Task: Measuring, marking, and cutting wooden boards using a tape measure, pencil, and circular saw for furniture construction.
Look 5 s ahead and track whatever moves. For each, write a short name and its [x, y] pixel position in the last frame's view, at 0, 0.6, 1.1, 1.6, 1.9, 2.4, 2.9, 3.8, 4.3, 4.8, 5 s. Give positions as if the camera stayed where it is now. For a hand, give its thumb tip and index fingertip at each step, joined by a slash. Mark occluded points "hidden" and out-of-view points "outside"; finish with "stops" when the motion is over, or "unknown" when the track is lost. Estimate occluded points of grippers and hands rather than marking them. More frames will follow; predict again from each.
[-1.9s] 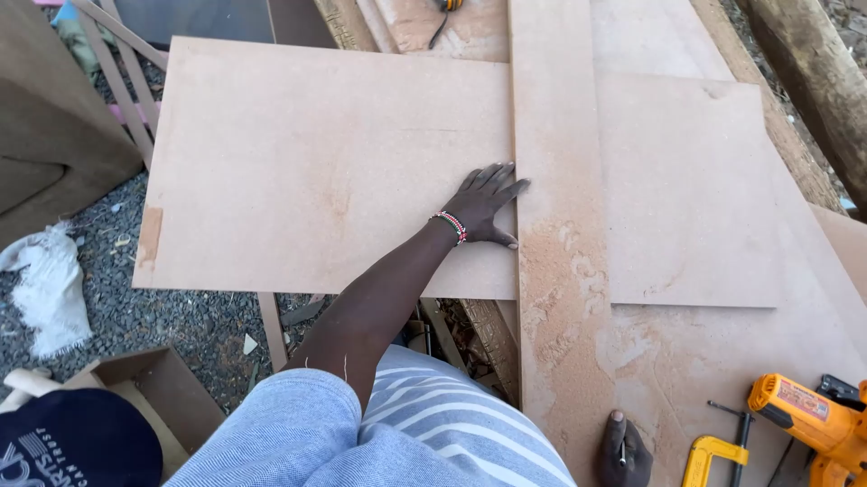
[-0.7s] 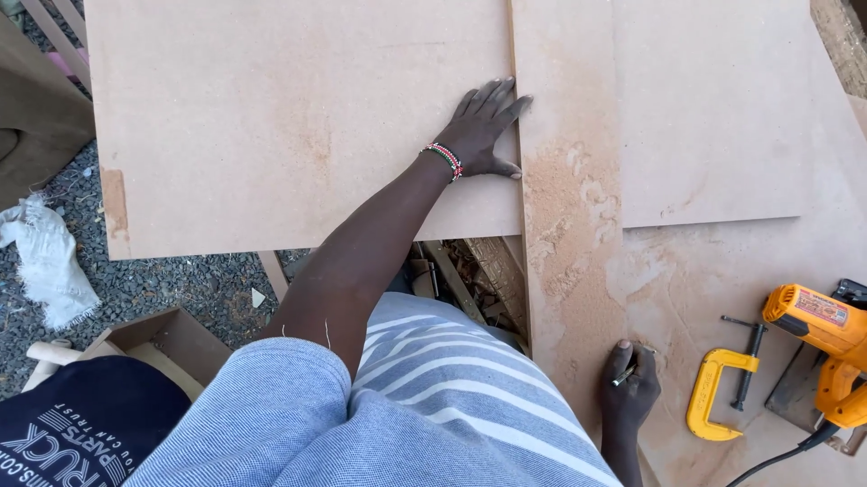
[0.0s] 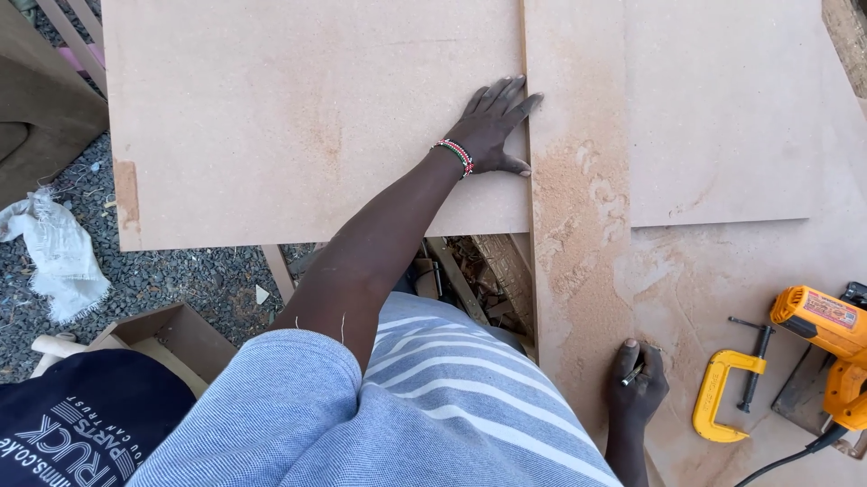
pencil: [631, 375] [635, 303] [364, 187] [282, 88] [328, 67] [343, 48] [368, 22] [418, 124] [711, 393] [719, 390] [745, 414]
yellow C-clamp: [725, 387] [725, 387] hidden hidden hidden hidden hidden hidden [722, 369] [714, 354] [696, 372]
left hand: [532, 177]/[539, 95] [465, 211]/[461, 157] [267, 206]/[231, 160] [148, 145]/[100, 105] [129, 136]/[82, 93] [127, 131]/[83, 94] [128, 132]/[82, 92] [164, 140]/[108, 101] [390, 214]/[393, 195] [438, 262]/[442, 260] [431, 229]/[428, 219]
right hand: [634, 345]/[630, 353] [637, 271]/[620, 254] [333, 182]/[340, 178] [258, 89]/[260, 87] [307, 67]/[306, 64] [323, 51]/[321, 49] [341, 30]/[341, 31] [386, 101]/[391, 112] [690, 365]/[721, 385] [701, 371]/[712, 373] [719, 379]/[714, 386]

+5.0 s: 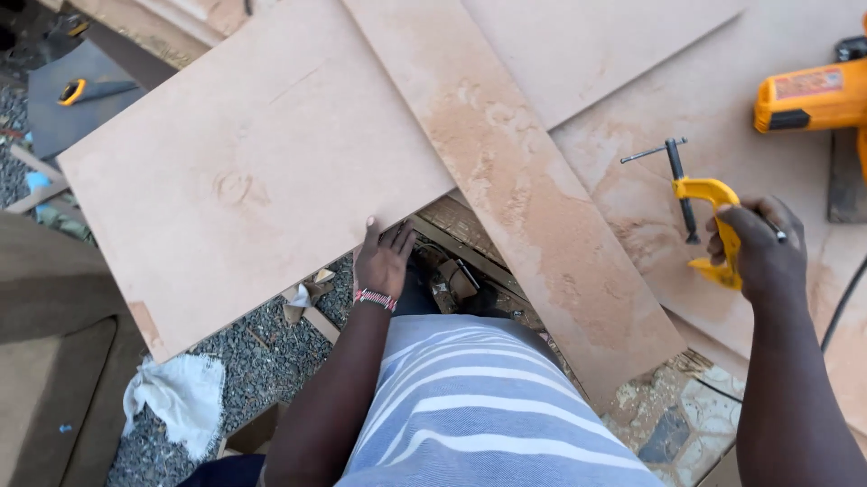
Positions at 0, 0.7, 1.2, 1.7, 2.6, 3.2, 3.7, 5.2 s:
pencil: [772, 229] [677, 238] [585, 249] [586, 239] [591, 241] [587, 234] [586, 235] [572, 237]
yellow C-clamp: [707, 216] [619, 211] [542, 221] [546, 216] [554, 213] [549, 208] [547, 210] [542, 219]
left hand: [373, 221]/[380, 216] [345, 231]/[359, 233] [331, 252]/[348, 251] [391, 257]/[387, 256] [434, 134]/[422, 83] [433, 132]/[420, 84] [455, 135]/[462, 74] [551, 204]/[592, 156]
right hand: [723, 209]/[726, 219] [634, 240]/[640, 222] [548, 247]/[556, 232] [550, 237]/[561, 220] [552, 235]/[569, 224] [549, 234]/[566, 217] [546, 235]/[561, 218] [540, 234]/[548, 218]

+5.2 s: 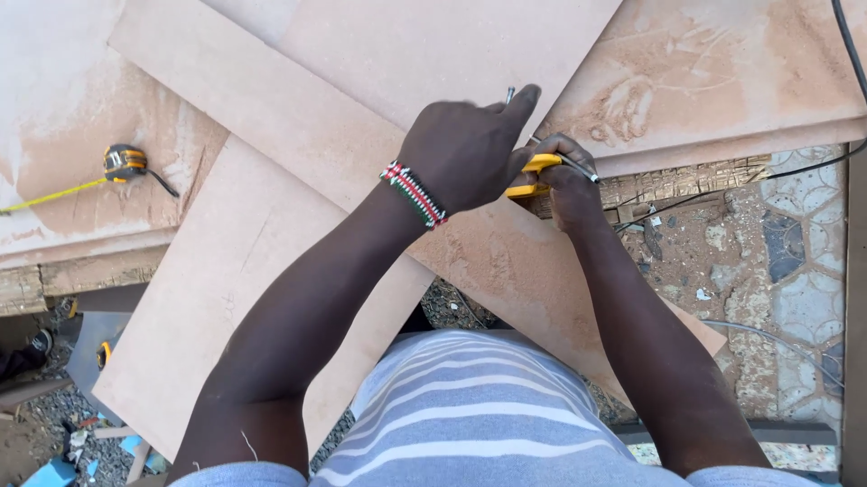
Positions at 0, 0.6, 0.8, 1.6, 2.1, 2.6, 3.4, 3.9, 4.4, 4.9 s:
pencil: [569, 161] [571, 167] [570, 169] [552, 168] [566, 163] [565, 167] [575, 165] [579, 159] [572, 166] [567, 172]
yellow C-clamp: [532, 169] [538, 170] [522, 170] [503, 166] [517, 162] [517, 166] [529, 162] [533, 156] [528, 162] [521, 167]
left hand: [530, 152]/[530, 88] [532, 155]/[548, 76] [500, 154]/[480, 108] [453, 279]/[389, 223] stops
right hand: [541, 180]/[536, 163] [540, 189]/[539, 169] [529, 185]/[532, 167] [508, 185]/[510, 164] [526, 183]/[522, 159] [525, 186]/[520, 163] [526, 189]/[532, 175] [534, 184]/[533, 175] [530, 190]/[530, 181] [525, 196]/[525, 186]

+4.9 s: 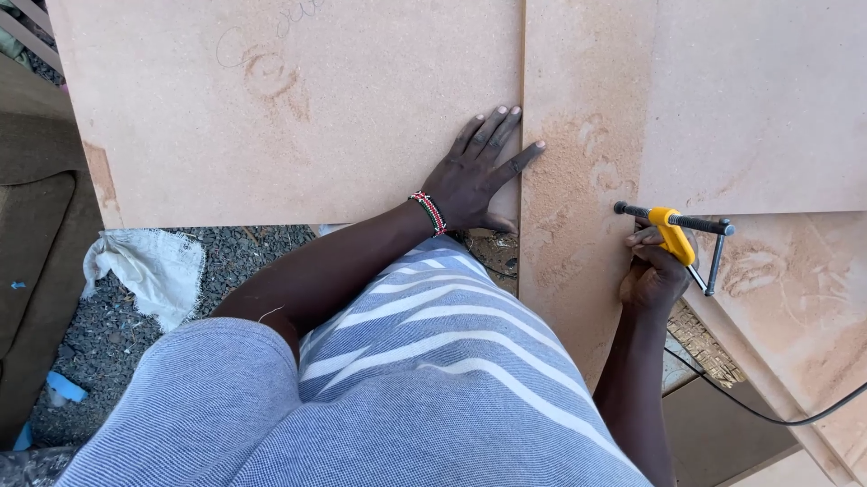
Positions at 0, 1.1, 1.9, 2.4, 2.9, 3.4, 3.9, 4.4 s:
left hand: [515, 237]/[541, 143] [628, 242]/[671, 162] [767, 266]/[837, 217] [746, 261]/[810, 218] [716, 271]/[755, 236] [717, 284]/[736, 257] [677, 283]/[656, 254] [673, 254]/[710, 220]
right hand: [640, 250]/[652, 245] [644, 234]/[655, 233] [632, 234]/[657, 229] [640, 237]/[662, 235] [649, 222]/[666, 222] [636, 228]/[679, 211] [632, 241]/[667, 219] [633, 252]/[659, 232]

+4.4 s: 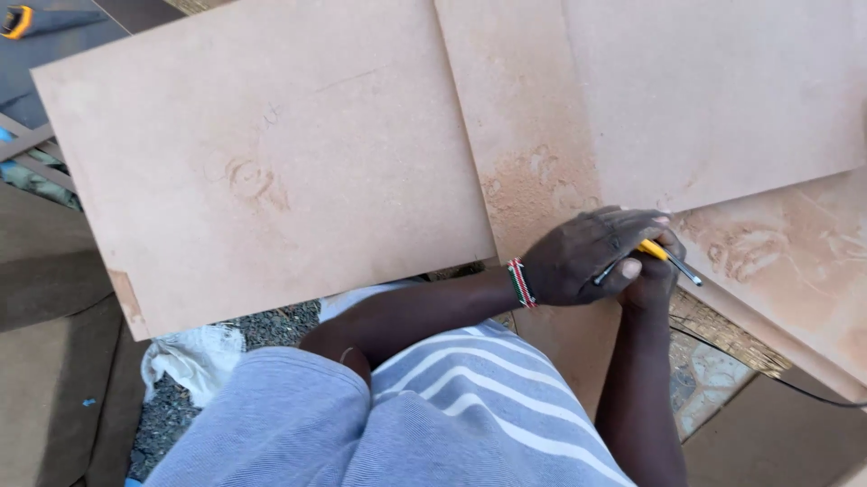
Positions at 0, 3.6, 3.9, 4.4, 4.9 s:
pencil: [684, 269] outside outside stops
yellow C-clamp: [649, 249] [770, 120] stops
right hand: [632, 264]/[653, 239] [836, 222]/[824, 250] outside outside unknown

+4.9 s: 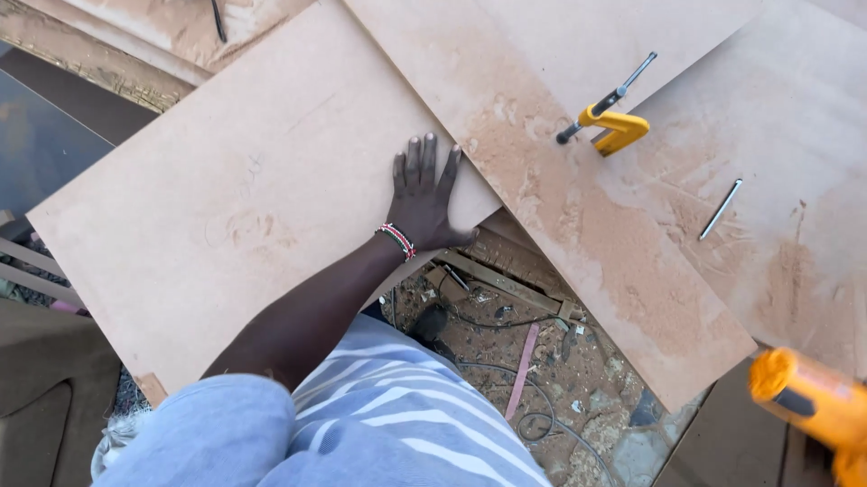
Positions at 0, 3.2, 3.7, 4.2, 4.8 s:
left hand: [474, 232]/[456, 144] [249, 85]/[191, 75] [211, 51]/[195, 99] [198, 52]/[191, 100] [181, 39]/[172, 96]

